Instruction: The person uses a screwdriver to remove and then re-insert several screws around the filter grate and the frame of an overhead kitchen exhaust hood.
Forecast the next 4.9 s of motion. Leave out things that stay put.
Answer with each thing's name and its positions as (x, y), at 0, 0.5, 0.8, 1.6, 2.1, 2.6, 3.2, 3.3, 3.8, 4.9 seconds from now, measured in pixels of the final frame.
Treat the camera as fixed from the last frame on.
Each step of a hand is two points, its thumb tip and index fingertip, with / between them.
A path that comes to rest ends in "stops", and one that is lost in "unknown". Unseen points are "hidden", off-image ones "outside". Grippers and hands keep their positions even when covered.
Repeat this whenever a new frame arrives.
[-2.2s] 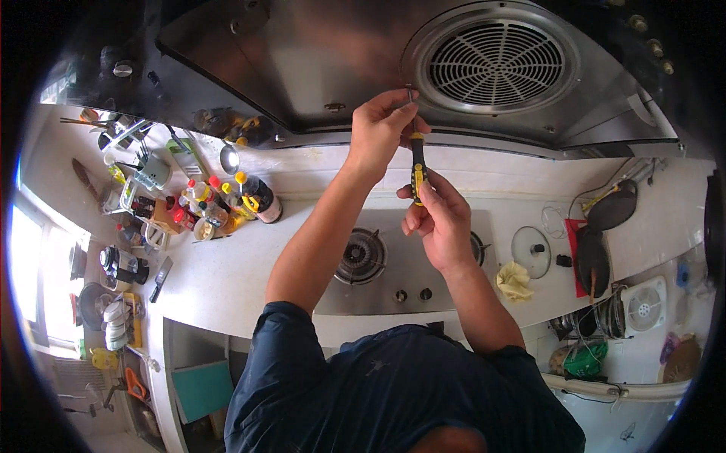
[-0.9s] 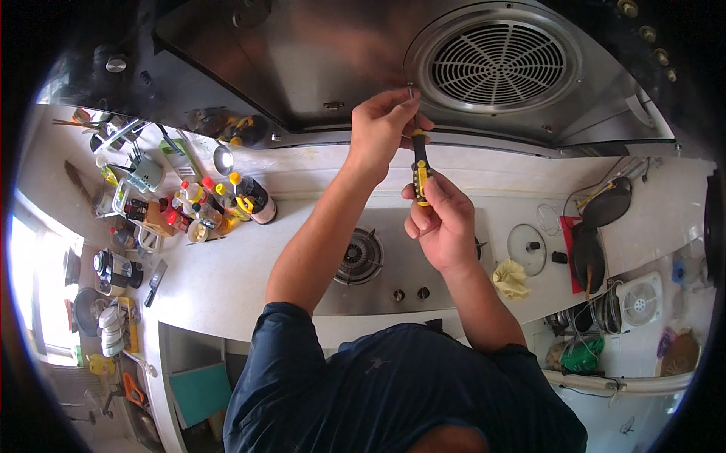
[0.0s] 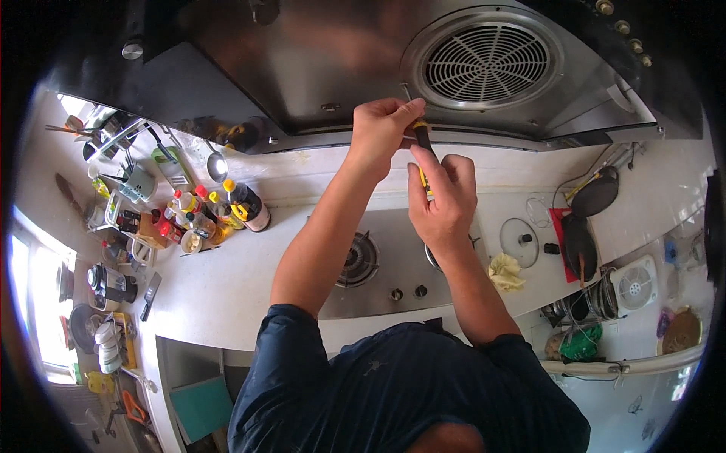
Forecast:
right hand: (414, 170)/(430, 142) (412, 172)/(426, 143) (402, 183)/(427, 148) (447, 161)/(410, 166) (442, 163)/(415, 161) (444, 160)/(416, 166) (440, 162)/(411, 163) (438, 162)/(417, 165) (444, 161)/(416, 159) (442, 161)/(411, 157)

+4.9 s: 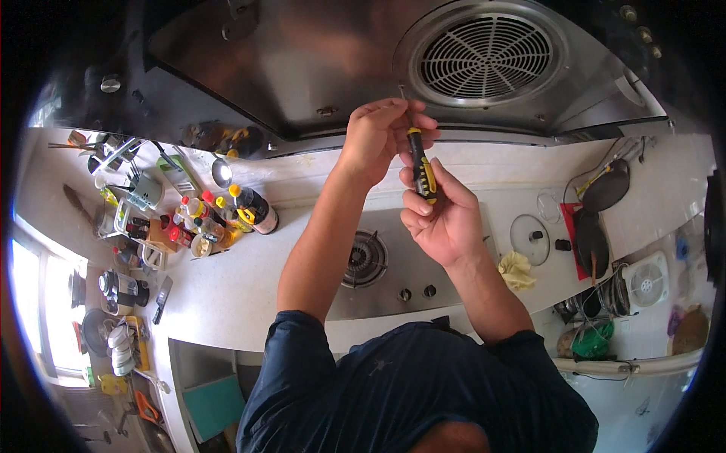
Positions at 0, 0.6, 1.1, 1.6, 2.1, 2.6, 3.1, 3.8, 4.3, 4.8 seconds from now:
left hand: (401, 96)/(419, 106) (407, 99)/(418, 113) (403, 99)/(414, 109) (400, 97)/(415, 103) (388, 87)/(400, 92) (385, 89)/(397, 92) (391, 87)/(402, 91) (392, 94)/(405, 100) (404, 99)/(414, 98) (404, 99)/(413, 97)
right hand: (442, 163)/(409, 159) (437, 170)/(413, 166) (435, 165)/(410, 166) (434, 162)/(403, 163) (432, 161)/(420, 165) (423, 163)/(421, 163) (438, 161)/(427, 163) (434, 166)/(411, 167) (430, 170)/(415, 173) (426, 170)/(414, 170)

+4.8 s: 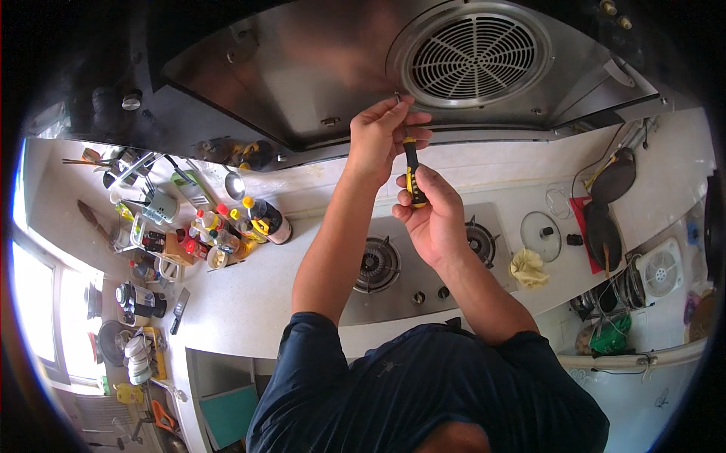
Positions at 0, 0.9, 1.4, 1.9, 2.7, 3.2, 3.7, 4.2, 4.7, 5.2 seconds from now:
black and yellow screwdriver: (412, 155) (406, 156) (408, 155) (415, 154) (412, 155) (409, 154) (414, 154) (424, 223) (503, 308) (541, 310)
left hand: (402, 105)/(411, 103) (395, 100)/(403, 102) (392, 100)/(404, 100) (404, 100)/(411, 104) (398, 101)/(409, 105) (388, 95)/(402, 99) (389, 95)/(405, 98) (418, 153)/(428, 156) (484, 278)/(483, 282) (502, 263)/(503, 267)
right hand: (427, 171)/(415, 172) (429, 172)/(404, 176) (434, 171)/(415, 176) (430, 177)/(414, 182) (427, 169)/(406, 178) (432, 165)/(412, 169) (435, 159)/(421, 168) (434, 228)/(427, 233) (503, 312)/(498, 316) (543, 315)/(538, 318)

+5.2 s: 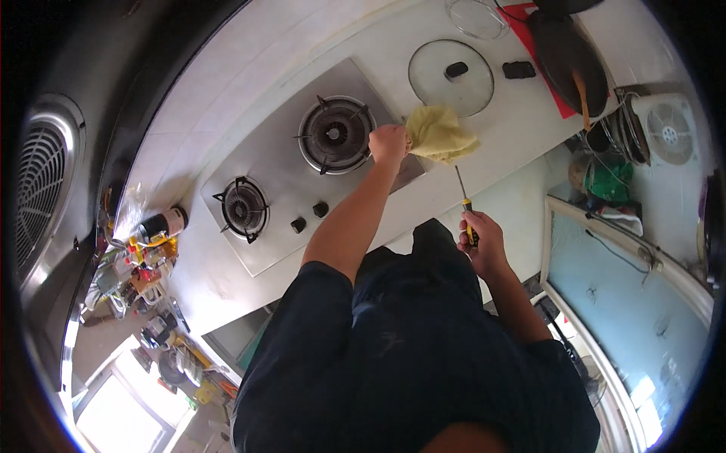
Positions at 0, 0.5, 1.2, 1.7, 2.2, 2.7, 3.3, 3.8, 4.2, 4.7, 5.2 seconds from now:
black and yellow screwdriver: (466, 206) (467, 186) (252, 221) (164, 180) (150, 138) (148, 139) (147, 144) (140, 154) (146, 141) (141, 140) (140, 136)
left hand: (401, 130)/(406, 135) (401, 134)/(403, 135) (199, 187)/(210, 171) (115, 136)/(128, 121) (110, 103)/(124, 83) (111, 104)/(123, 81) (112, 111)/(119, 89) (107, 111)/(113, 93) (110, 106)/(121, 89) (109, 99)/(121, 89) (108, 100)/(120, 86)
right hand: (468, 214)/(463, 218) (470, 193)/(465, 200) (267, 247)/(261, 222) (186, 233)/(186, 190) (161, 178)/(165, 153) (168, 172)/(164, 155) (179, 163)/(164, 161) (167, 182)/(149, 180) (163, 192)/(163, 150) (134, 157)/(135, 153) (138, 163)/(138, 136)

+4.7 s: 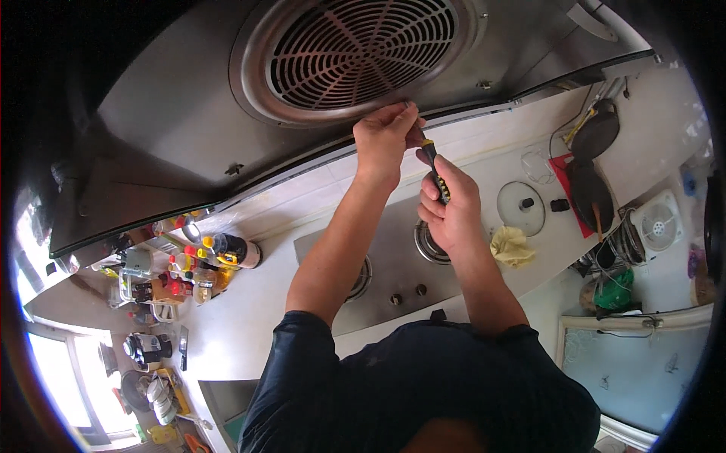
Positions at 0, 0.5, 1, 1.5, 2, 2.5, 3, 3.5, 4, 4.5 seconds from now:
left hand: (413, 108)/(415, 110) (413, 108)/(418, 108) (420, 112)/(423, 117) (419, 111)/(421, 115) (427, 112)/(430, 117) (420, 108)/(427, 113) (422, 108)/(425, 113) (414, 109)/(423, 113) (421, 111)/(424, 119) (420, 112)/(429, 118)
right hand: (444, 160)/(420, 158) (428, 165)/(437, 151) (433, 164)/(437, 149) (430, 170)/(433, 167) (437, 170)/(443, 160) (447, 161)/(440, 160) (431, 172)/(452, 154) (443, 170)/(455, 154) (439, 172)/(457, 154) (460, 158)/(436, 164)

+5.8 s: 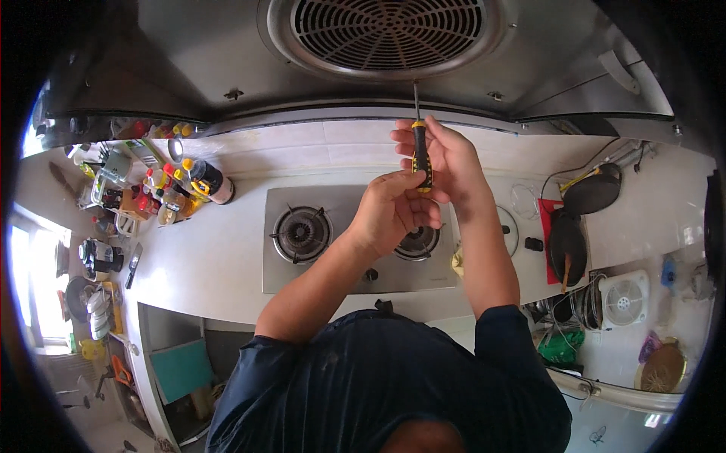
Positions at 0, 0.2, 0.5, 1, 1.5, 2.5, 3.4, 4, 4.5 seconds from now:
black and yellow screwdriver: (420, 138) (419, 139) (416, 139) (415, 140) (415, 141) (399, 165) (367, 188) (392, 199) (378, 202)
left hand: (414, 169)/(435, 180) (416, 169)/(438, 177) (419, 166)/(435, 174) (425, 163)/(435, 166) (421, 162)/(430, 163) (408, 185)/(416, 184) (376, 211)/(381, 207) (399, 218)/(401, 217) (372, 199)/(399, 208)
right hand: (431, 117)/(408, 127) (424, 113)/(406, 124) (417, 111)/(404, 122) (423, 107)/(407, 115) (418, 102)/(411, 114) (426, 91)/(411, 97) (420, 88)/(415, 90) (279, 306)/(305, 284) (369, 245)/(386, 206)

